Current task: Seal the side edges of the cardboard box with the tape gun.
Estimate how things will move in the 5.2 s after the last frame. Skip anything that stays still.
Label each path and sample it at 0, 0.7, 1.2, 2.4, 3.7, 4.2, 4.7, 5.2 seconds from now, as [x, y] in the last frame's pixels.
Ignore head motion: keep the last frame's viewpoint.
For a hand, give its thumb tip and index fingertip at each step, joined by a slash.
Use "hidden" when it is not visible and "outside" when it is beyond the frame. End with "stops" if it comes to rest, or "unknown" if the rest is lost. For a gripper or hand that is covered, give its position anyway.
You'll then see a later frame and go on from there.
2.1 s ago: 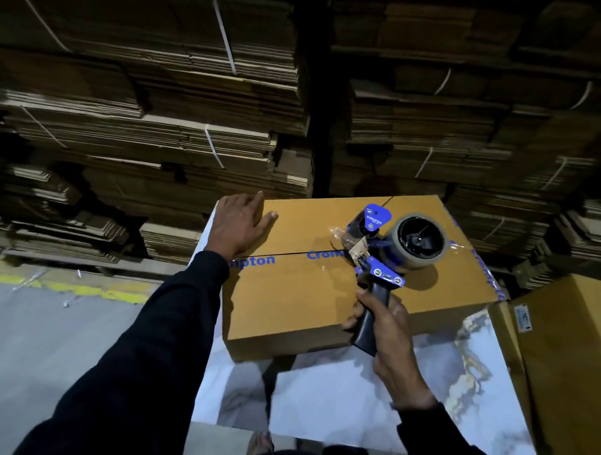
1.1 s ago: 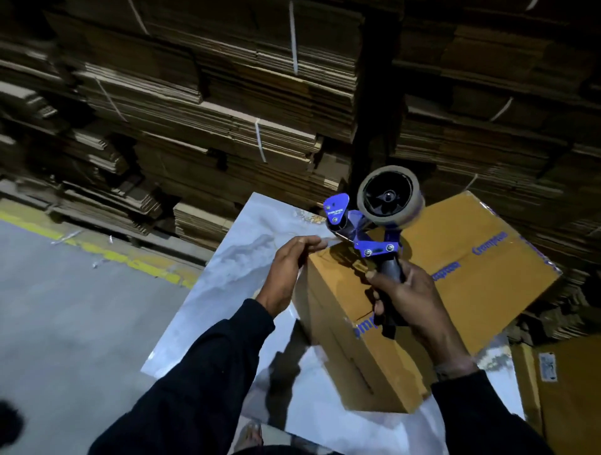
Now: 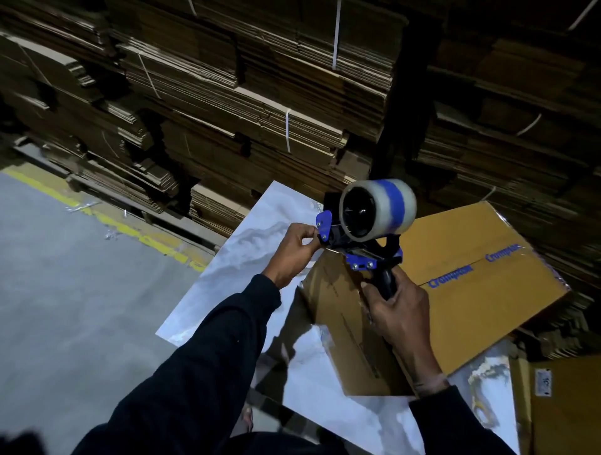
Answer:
blue tape gun with tape roll: [366, 235] [361, 238] [359, 238] [359, 238] [363, 246] [366, 250] [367, 248] [365, 255]
left hand: [328, 235]/[323, 249] [325, 246]/[316, 239] [324, 254]/[336, 240] [331, 253]/[332, 238] [330, 261]/[325, 240] [436, 390]/[358, 305] [437, 385]/[368, 315] [433, 382]/[372, 317]
right hand: [366, 284]/[373, 280] [365, 285]/[371, 280] [365, 285]/[373, 284] [364, 284]/[377, 298] [377, 292]/[377, 308] [376, 295]/[372, 305] [376, 277]/[384, 312] [376, 287]/[384, 315]

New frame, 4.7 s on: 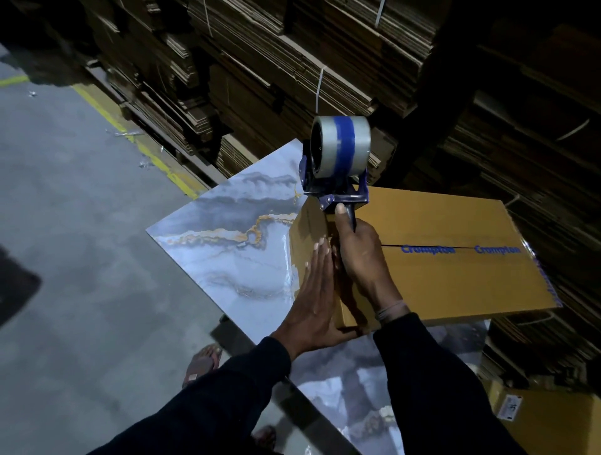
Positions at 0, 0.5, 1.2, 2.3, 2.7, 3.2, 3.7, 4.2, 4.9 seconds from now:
brown cardboard box with blue Crompton tape: [423, 258] [423, 258] [423, 258] [423, 258] [423, 258] [417, 272] [415, 257] [416, 235] [418, 233]
blue tape gun with tape roll: [338, 174] [334, 180] [339, 195] [343, 200] [341, 205] [366, 259] [363, 237] [364, 195] [364, 213]
left hand: [372, 327]/[329, 250] [368, 321]/[328, 245] [364, 317]/[332, 250] [314, 195]/[325, 206] [326, 198]/[328, 185] [332, 188]/[344, 202] [338, 174]/[346, 190] [343, 176]/[354, 166] [348, 166]/[355, 175]
right hand: [339, 204]/[339, 241] [337, 214]/[338, 243] [342, 235]/[339, 261] [343, 231]/[332, 236] [341, 240]/[335, 265] [366, 304]/[353, 294] [366, 278]/[353, 285] [364, 227]/[354, 253] [364, 255]/[358, 273]

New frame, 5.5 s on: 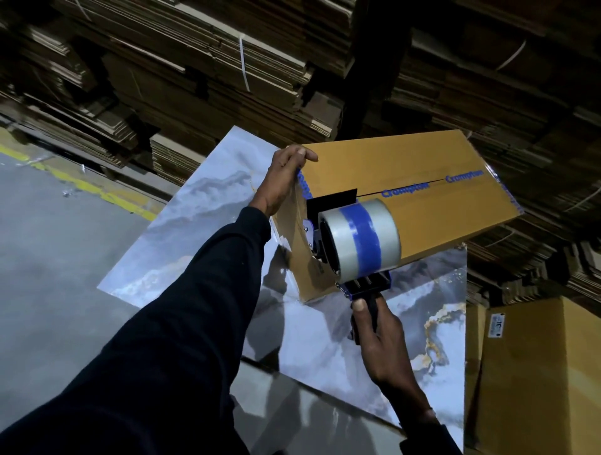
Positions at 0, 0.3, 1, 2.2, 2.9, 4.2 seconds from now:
blue tape gun with tape roll: [355, 255] [346, 244] [369, 300] [361, 328] [380, 355] [365, 351]
left hand: [304, 153]/[318, 163] [303, 154]/[315, 165] [303, 154]/[315, 165] [322, 183]/[328, 169] [320, 184]/[327, 169] [376, 241]/[380, 217]
right hand: [359, 300]/[353, 299] [363, 294]/[354, 297] [382, 352]/[374, 334] [395, 387]/[395, 368] [417, 403]/[410, 380] [383, 354]/[382, 345]

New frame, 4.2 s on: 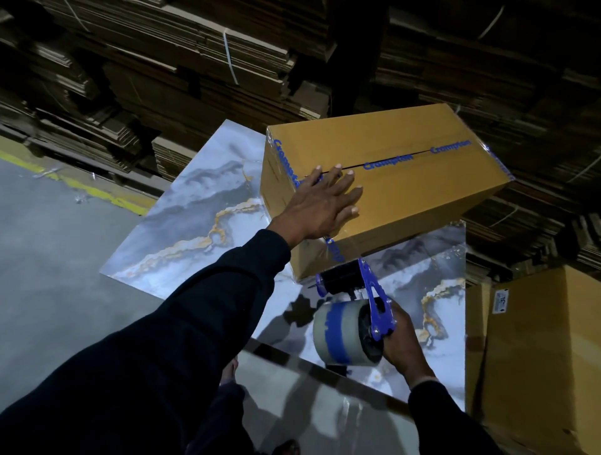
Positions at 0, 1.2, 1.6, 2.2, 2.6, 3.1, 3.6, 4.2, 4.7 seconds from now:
blue tape gun with tape roll: [352, 317] [349, 293] [347, 291] [344, 288] [352, 289] [388, 304] [434, 174] [411, 148] [404, 147]
left hand: [353, 206]/[359, 185] [353, 202]/[355, 178] [356, 202]/[355, 179] [354, 205]/[353, 178] [355, 206]/[353, 179] [351, 199]/[347, 174] [342, 203]/[342, 184] [349, 231]/[340, 204] [355, 258]/[315, 184]
right hand: [370, 320]/[368, 311] [374, 300]/[382, 308] [369, 304]/[379, 308] [369, 308]/[364, 301] [387, 314]/[393, 308] [392, 328]/[398, 331] [381, 217]/[401, 231] [371, 201]/[391, 211] [367, 203]/[387, 212]

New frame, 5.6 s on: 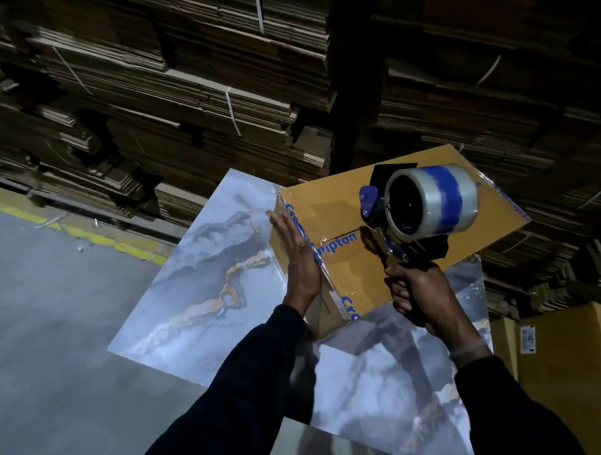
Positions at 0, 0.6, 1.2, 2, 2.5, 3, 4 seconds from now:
brown cardboard box with blue Crompton tape: [393, 235] [396, 230] [407, 233] [437, 249] [438, 247] [438, 247] [410, 226]
blue tape gun with tape roll: [415, 220] [415, 217] [424, 216] [415, 209] [419, 209] [417, 208] [413, 208]
left hand: [304, 230]/[279, 208] [288, 184]/[272, 176] [314, 220]/[290, 204] [374, 297]/[354, 257] [377, 323]/[350, 256] [382, 317]/[337, 248] [307, 160]/[302, 187]

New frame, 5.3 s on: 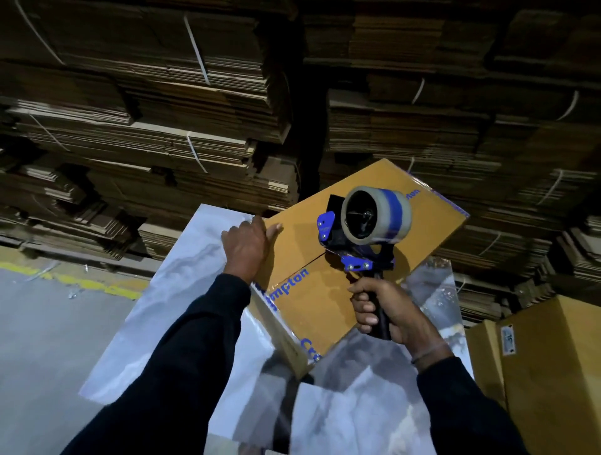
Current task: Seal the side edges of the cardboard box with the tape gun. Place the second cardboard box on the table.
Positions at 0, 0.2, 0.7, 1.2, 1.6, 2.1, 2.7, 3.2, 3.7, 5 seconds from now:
brown cardboard box with blue Crompton tape: [352, 258] [330, 268] [316, 264] [302, 263] [241, 262] [219, 260] [191, 258] [171, 264] [184, 263] hidden
blue tape gun with tape roll: [364, 236] [374, 247] [436, 241] [412, 225] [338, 215] [327, 212] [359, 230] [364, 234] [405, 288] [486, 333]
left hand: [278, 223]/[255, 229] [263, 248]/[238, 255] [385, 282]/[376, 246] [316, 226]/[289, 203] [252, 226]/[226, 203] [309, 260]/[295, 226] [270, 265]/[267, 225] [255, 265]/[252, 226] [348, 350]/[345, 304] [572, 418]/[568, 370]
right hand: [349, 292]/[368, 297] [360, 300]/[382, 307] [402, 275]/[401, 282] [376, 257]/[378, 274] [317, 259]/[322, 266] [303, 255]/[301, 249] [330, 265]/[329, 260] [333, 269]/[330, 265] [389, 323]/[391, 332] [579, 370]/[598, 365]

